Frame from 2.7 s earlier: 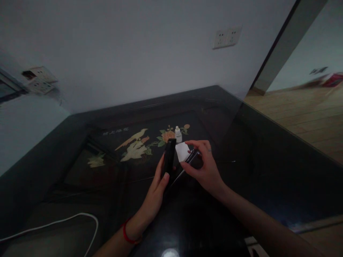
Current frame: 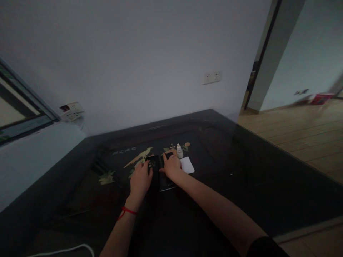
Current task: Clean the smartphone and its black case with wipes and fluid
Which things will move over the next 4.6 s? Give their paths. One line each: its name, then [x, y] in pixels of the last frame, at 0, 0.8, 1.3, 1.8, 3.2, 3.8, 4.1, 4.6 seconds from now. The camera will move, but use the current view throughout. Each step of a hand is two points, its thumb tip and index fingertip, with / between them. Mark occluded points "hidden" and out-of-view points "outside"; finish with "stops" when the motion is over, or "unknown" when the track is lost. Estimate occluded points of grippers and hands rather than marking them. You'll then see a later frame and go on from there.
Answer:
smartphone: [168, 169] [166, 154] stops
white wipe: [188, 166] [186, 166] [185, 167] [181, 166] [181, 161] [178, 163] stops
left hand: [150, 169]/[150, 162] [183, 177]/[186, 171] [185, 171]/[181, 162] [173, 163]/[171, 158] [173, 161]/[174, 162] [177, 164]/[175, 166] [177, 163]/[177, 165] [176, 164]/[176, 168]
right hand: [161, 165]/[165, 159] [189, 160]/[187, 159] [184, 159]/[181, 164] [186, 163]/[189, 160] [185, 163]/[182, 159] [178, 167]/[180, 167] stops

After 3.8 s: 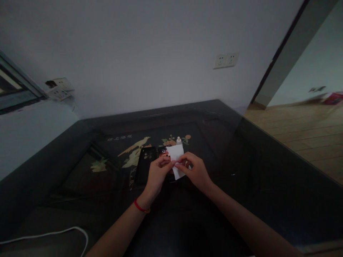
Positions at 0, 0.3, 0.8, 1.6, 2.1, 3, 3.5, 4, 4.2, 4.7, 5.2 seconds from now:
white wipe: [177, 160] [176, 161] [177, 160] [177, 157] [180, 158] [178, 161] [181, 162] [184, 164] [184, 163] [190, 160] [186, 158]
left hand: [176, 162]/[173, 162] [176, 161]/[175, 162] [175, 161]/[174, 165] [166, 156]/[168, 158] [166, 155]/[165, 154] [173, 160]/[175, 156] [176, 162]/[174, 156] [179, 168]/[179, 160] [178, 167]/[179, 163] [180, 161]/[184, 154] [187, 171]/[189, 165]
right hand: [176, 164]/[178, 164] [177, 163]/[178, 162] [176, 165]/[177, 165] [185, 156]/[182, 152] [194, 151]/[191, 152] [183, 157]/[184, 156] [183, 158]/[182, 157] [186, 164]/[186, 158] [187, 165]/[185, 160] [188, 154]/[189, 155] [188, 154]/[188, 148]

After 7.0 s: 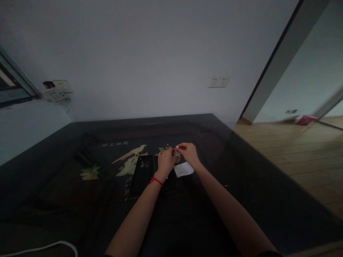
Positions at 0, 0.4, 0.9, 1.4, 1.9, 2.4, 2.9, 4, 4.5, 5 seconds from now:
white wipe: [184, 169] [184, 169] [184, 169] [184, 169] [184, 169] [184, 169] [182, 169] [175, 173] [175, 171] [179, 170]
small white bottle cap: [177, 147] [176, 147] [187, 142] [184, 158] [178, 146] stops
right hand: [174, 148]/[175, 145] [175, 147]/[176, 143] [187, 142]/[186, 141] [185, 153]/[186, 154] [178, 142]/[179, 141] [173, 148]/[177, 148] [186, 166]/[187, 161] [178, 171]/[175, 169] [181, 167]/[177, 167] [183, 165]/[181, 167]

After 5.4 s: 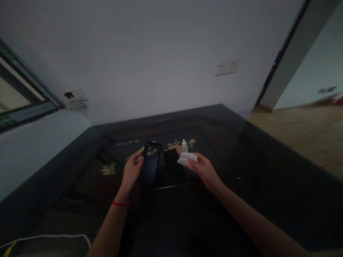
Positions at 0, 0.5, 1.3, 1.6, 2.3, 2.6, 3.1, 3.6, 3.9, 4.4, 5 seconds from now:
black phone case: [150, 162] [176, 186] [175, 191] [175, 190] [173, 191] [172, 190] [173, 209] [172, 206] [173, 199] [176, 198] [171, 192]
white wipe: [187, 159] [196, 155] [178, 180] [178, 180] [179, 176] [178, 177] [180, 173] [182, 174] [184, 175] [187, 172] [185, 183]
left hand: [144, 157]/[144, 156] [171, 182]/[175, 173] [182, 202]/[165, 171] [181, 198]/[166, 171] [180, 202]/[164, 172] [173, 198]/[160, 170] [164, 182]/[191, 195] [163, 180]/[189, 193] [165, 187]/[168, 171] [169, 187]/[169, 170] [164, 181]/[164, 168]
right hand: [188, 159]/[188, 156] [194, 154]/[194, 153] [181, 177]/[176, 177] [179, 181]/[174, 179] [183, 175]/[175, 176] [183, 174]/[176, 176] [189, 172]/[179, 168] [189, 173]/[180, 169] [190, 176]/[182, 171] [195, 174]/[184, 166] [191, 182]/[181, 176]

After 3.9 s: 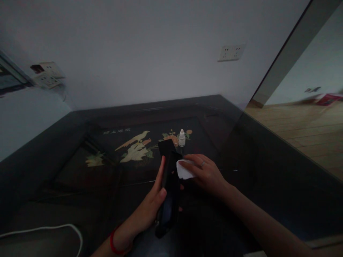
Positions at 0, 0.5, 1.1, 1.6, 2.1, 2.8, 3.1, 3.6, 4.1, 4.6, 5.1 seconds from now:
black phone case: [170, 194] [173, 193] [168, 186] [178, 184] [177, 181] [155, 168] [162, 174] [152, 170] [154, 173] [167, 189] [161, 181]
white wipe: [185, 169] [189, 167] [185, 179] [190, 173] [191, 172] [179, 189] [181, 191] [176, 200] [177, 195] [184, 173] [178, 195]
left hand: [162, 184]/[164, 164] [166, 184]/[166, 162] [161, 176]/[160, 160] [181, 197]/[163, 161] [183, 205]/[161, 162] [162, 189]/[147, 158] [169, 197]/[154, 161] [148, 177]/[142, 156] [149, 178]/[145, 158] [157, 170]/[176, 170] [151, 169]/[172, 170]
right hand: [190, 169]/[181, 164] [196, 168]/[184, 159] [191, 177]/[180, 170] [187, 175]/[178, 172] [187, 173]/[177, 169] [178, 190]/[166, 187] [179, 193]/[166, 188] [181, 192]/[168, 190] [181, 192]/[168, 189] [190, 169]/[180, 165] [183, 189]/[173, 186]

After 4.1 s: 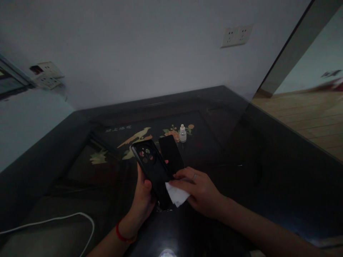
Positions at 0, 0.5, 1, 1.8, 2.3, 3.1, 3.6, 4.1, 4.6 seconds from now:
black phone case: [153, 171] [166, 186] [161, 179] [176, 195] [172, 190] [174, 189] [177, 196] [173, 194] [174, 191]
white wipe: [177, 193] [184, 170] [177, 193] [181, 171] [190, 160] [191, 163] [184, 169] [180, 182] [187, 166]
left hand: [146, 177]/[145, 155] [156, 168]/[176, 167] [150, 166]/[172, 167] [170, 176]/[186, 183] [164, 173]/[178, 171] [164, 177]/[166, 165] [168, 180]/[174, 172] [167, 179]/[179, 176] [164, 179]/[174, 171]
right hand: [181, 190]/[168, 187] [190, 166]/[180, 162] [182, 187]/[173, 184] [186, 170]/[178, 164] [195, 160]/[186, 156] [197, 165]/[182, 159] [192, 168]/[180, 163] [187, 173]/[177, 169] [192, 167]/[182, 162]

